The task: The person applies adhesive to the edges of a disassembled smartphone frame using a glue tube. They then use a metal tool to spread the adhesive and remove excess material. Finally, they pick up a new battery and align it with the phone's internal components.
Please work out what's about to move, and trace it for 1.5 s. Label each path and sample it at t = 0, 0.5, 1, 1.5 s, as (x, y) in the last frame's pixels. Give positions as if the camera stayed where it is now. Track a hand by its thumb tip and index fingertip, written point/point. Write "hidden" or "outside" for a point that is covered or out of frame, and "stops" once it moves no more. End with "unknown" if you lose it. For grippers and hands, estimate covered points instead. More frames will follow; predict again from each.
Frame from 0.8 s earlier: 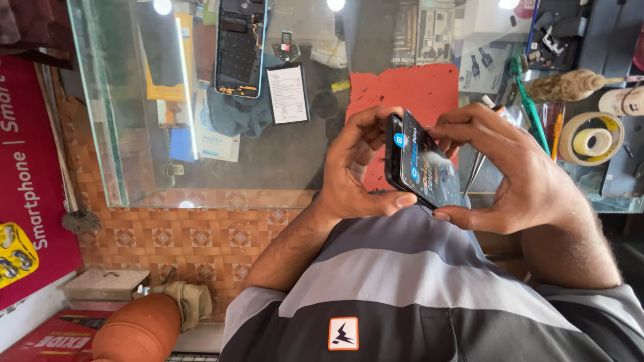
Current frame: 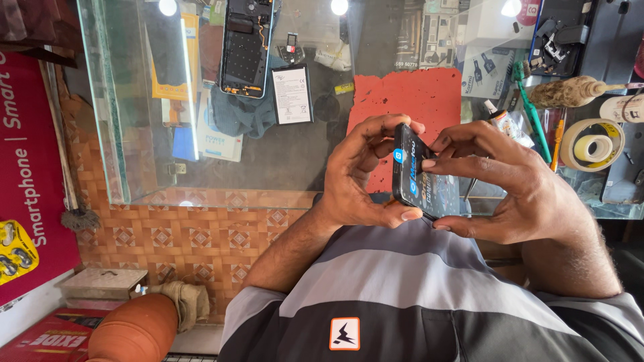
black phone screen with printed protective film: (425, 175) (424, 174) (410, 161) (406, 156)
left hand: (416, 213)/(400, 126) (412, 209)/(401, 123) (348, 131)/(387, 104) (348, 130)/(388, 106)
right hand: (439, 230)/(430, 168) (438, 232)/(425, 166) (480, 226)/(469, 158) (458, 186)/(464, 191)

